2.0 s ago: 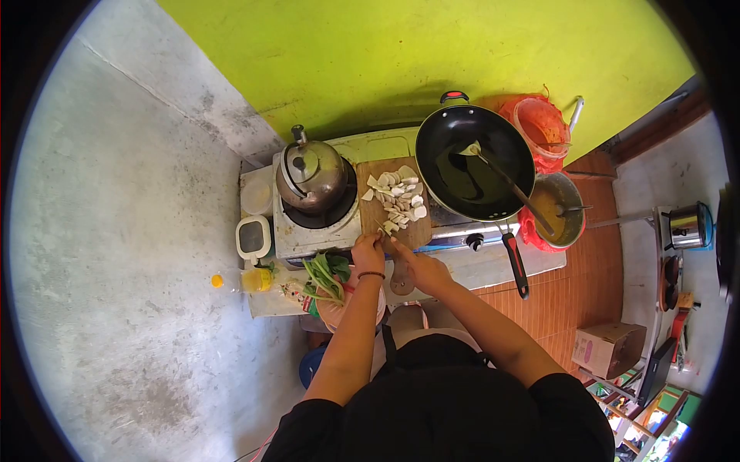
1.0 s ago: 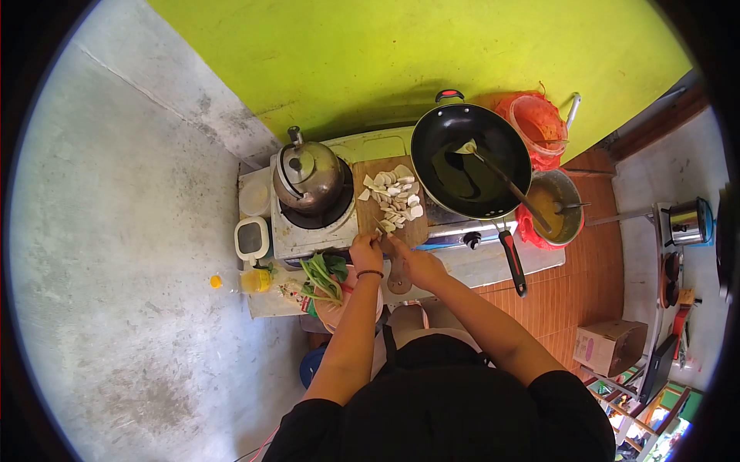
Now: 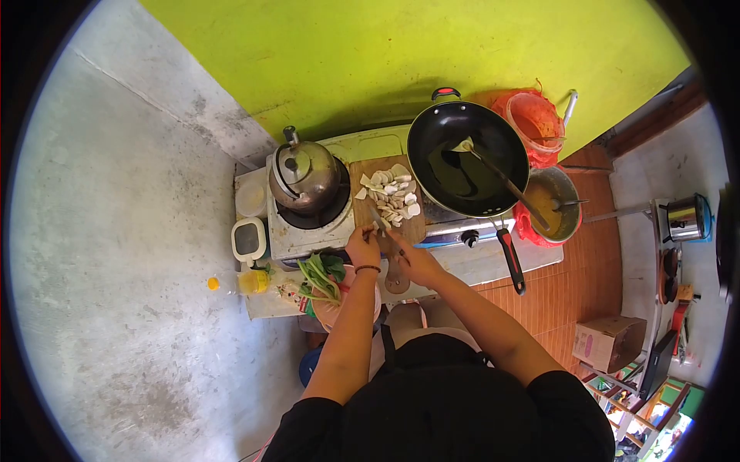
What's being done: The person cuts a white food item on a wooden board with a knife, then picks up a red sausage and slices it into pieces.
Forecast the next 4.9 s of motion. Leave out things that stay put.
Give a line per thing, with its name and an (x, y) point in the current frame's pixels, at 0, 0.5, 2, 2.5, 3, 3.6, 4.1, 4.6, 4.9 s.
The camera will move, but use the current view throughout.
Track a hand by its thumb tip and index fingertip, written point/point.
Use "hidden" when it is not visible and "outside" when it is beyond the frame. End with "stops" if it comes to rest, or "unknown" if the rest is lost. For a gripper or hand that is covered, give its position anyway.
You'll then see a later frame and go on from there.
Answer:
kitchen knife with blue handle: (382, 224) (395, 219) (395, 219) (381, 242) (388, 240) (384, 238) stops
right hand: (399, 262)/(392, 228) (408, 251)/(403, 220) (403, 251)/(402, 219) (403, 272)/(391, 245) (413, 268)/(398, 241) (407, 268)/(388, 239) stops

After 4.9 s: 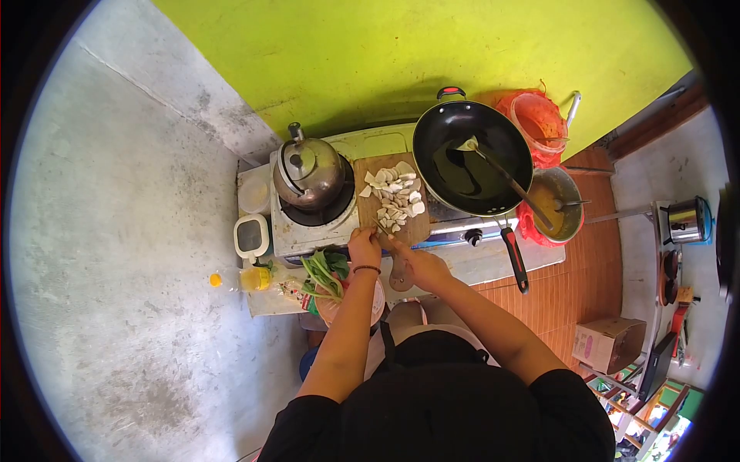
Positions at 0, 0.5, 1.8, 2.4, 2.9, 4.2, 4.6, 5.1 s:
kitchen knife with blue handle: (387, 236) (387, 236) (386, 237) (384, 241) (387, 234) (423, 205) (414, 213) (384, 242)
left hand: (373, 235)/(374, 228) (374, 234)/(372, 230) (372, 235)/(369, 231) (372, 236)/(370, 232) (373, 226)/(371, 223) (405, 181)/(402, 174) (383, 198)/(379, 198) (361, 212)/(357, 213)
right hand: (409, 264)/(395, 236) (408, 266)/(391, 237) (408, 269)/(392, 239) (406, 271)/(391, 241) (407, 263)/(394, 233) (434, 239)/(432, 207) (427, 246)/(422, 214) (411, 271)/(395, 246)

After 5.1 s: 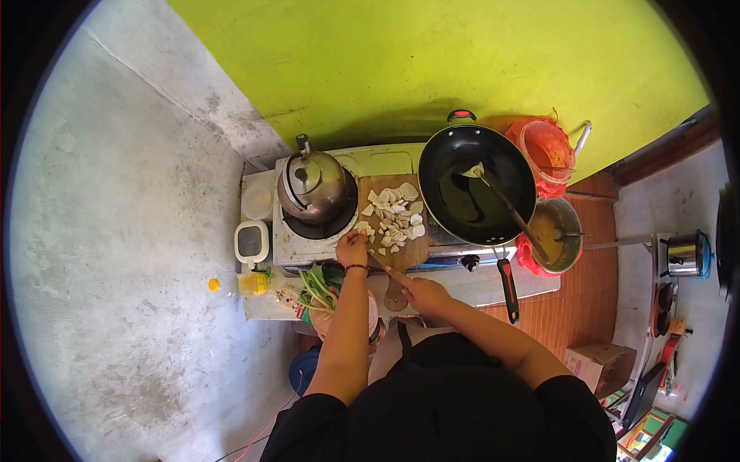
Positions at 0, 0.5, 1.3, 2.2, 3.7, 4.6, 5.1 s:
kitchen knife with blue handle: (382, 263) (398, 254) (396, 260) (386, 259) (426, 239) (392, 252) (386, 257)
left hand: (362, 230)/(358, 231) (368, 239)/(363, 238) (371, 250)/(366, 245) (375, 255)/(370, 246) (407, 194)/(405, 184) (373, 249)/(366, 242) (374, 253)/(370, 243)
right hand: (406, 293)/(392, 268) (411, 282)/(402, 254) (411, 289)/(400, 261) (414, 284)/(391, 260) (432, 272)/(433, 240) (412, 282)/(399, 255) (409, 284)/(393, 259)

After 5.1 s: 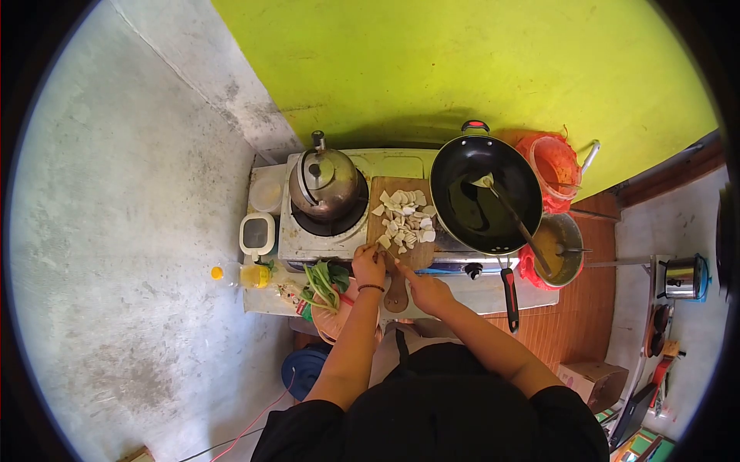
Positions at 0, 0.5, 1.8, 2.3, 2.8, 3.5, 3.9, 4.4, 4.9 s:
kitchen knife with blue handle: (393, 259) (391, 256) (439, 235) (440, 235) (398, 257) (398, 265) (421, 256) (440, 238) (437, 233)
left hand: (381, 254)/(377, 244) (378, 253)/(376, 244) (417, 208)/(419, 196) (422, 201)/(416, 192) (366, 229)/(364, 225) (380, 252)/(373, 246) (390, 253)/(387, 239) (425, 256)/(429, 244) (420, 245)/(424, 232)
right hand: (414, 286)/(400, 261) (410, 284)/(395, 256) (444, 271)/(447, 240) (445, 272)/(449, 241) (418, 289)/(408, 261) (418, 296)/(408, 268) (430, 290)/(429, 259) (437, 269)/(446, 239) (432, 261)/(442, 231)

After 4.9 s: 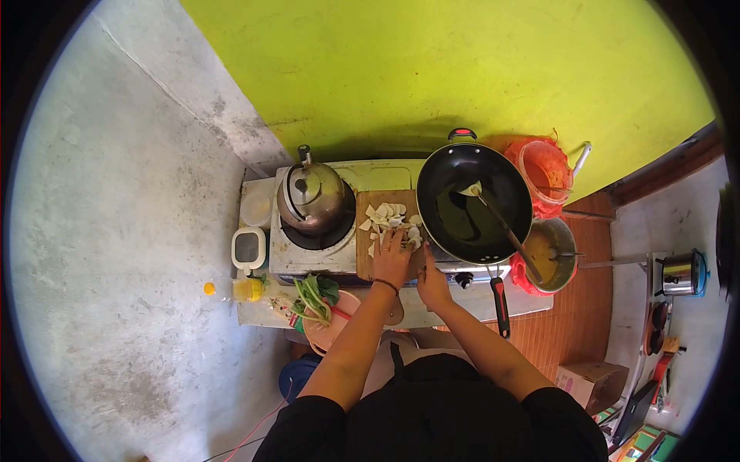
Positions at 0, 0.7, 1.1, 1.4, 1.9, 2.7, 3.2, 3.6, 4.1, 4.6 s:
kitchen knife with blue handle: (424, 245) (415, 241) (406, 236) (417, 241) (424, 251) (402, 278) (400, 284) (367, 308) (351, 325) (356, 325)
left hand: (408, 257)/(412, 244) (401, 251)/(373, 215) (400, 244)/(375, 205) (387, 245)/(367, 222) (381, 274)/(367, 253) (378, 261)/(374, 251) (382, 271)/(380, 262) (346, 299)/(342, 290) (334, 327)/(334, 321) (350, 322)/(344, 312)
right hand: (420, 273)/(430, 242) (415, 267)/(420, 237) (409, 257)/(412, 226) (420, 264)/(422, 233) (425, 279)/(428, 248) (417, 309)/(410, 278) (414, 318)/(409, 286) (388, 338)/(377, 310) (370, 349)/(357, 324) (371, 348)/(361, 322)

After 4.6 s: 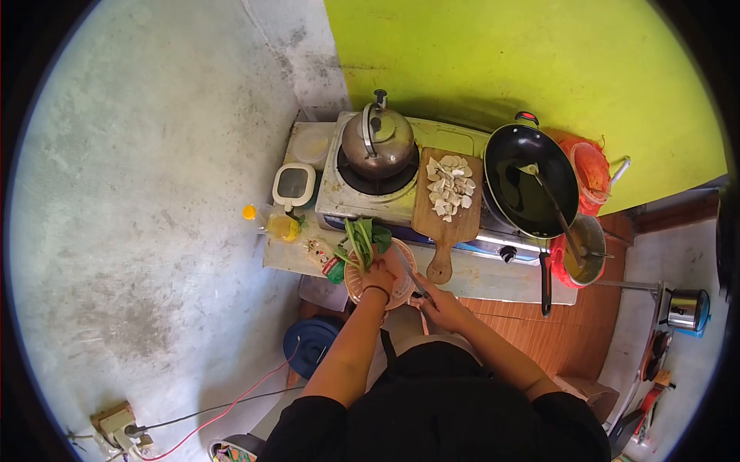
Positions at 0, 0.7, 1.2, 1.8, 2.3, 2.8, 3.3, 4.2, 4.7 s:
kitchen knife with blue handle: (410, 274) (417, 261) (445, 241) (452, 230) (448, 227) (441, 227) (440, 224) (444, 228) (479, 238)
red sausage: (388, 262) (396, 255) (425, 223) (432, 213) stops
left hand: (388, 279)/(382, 269) (389, 265)/(388, 258) (425, 233)/(421, 218) (432, 222)/(428, 207) (431, 222)/(430, 208) (427, 224)/(430, 211) (427, 223)/(429, 211) (430, 224)/(426, 207) (437, 215)/(439, 205)
right hand: (422, 301)/(418, 271) (428, 297)/(427, 264) (451, 282)/(454, 248) (458, 260)/(457, 229) (457, 262)/(455, 230) (449, 267)/(448, 232) (447, 263)/(447, 230) (448, 256)/(452, 226) (474, 254)/(477, 225)

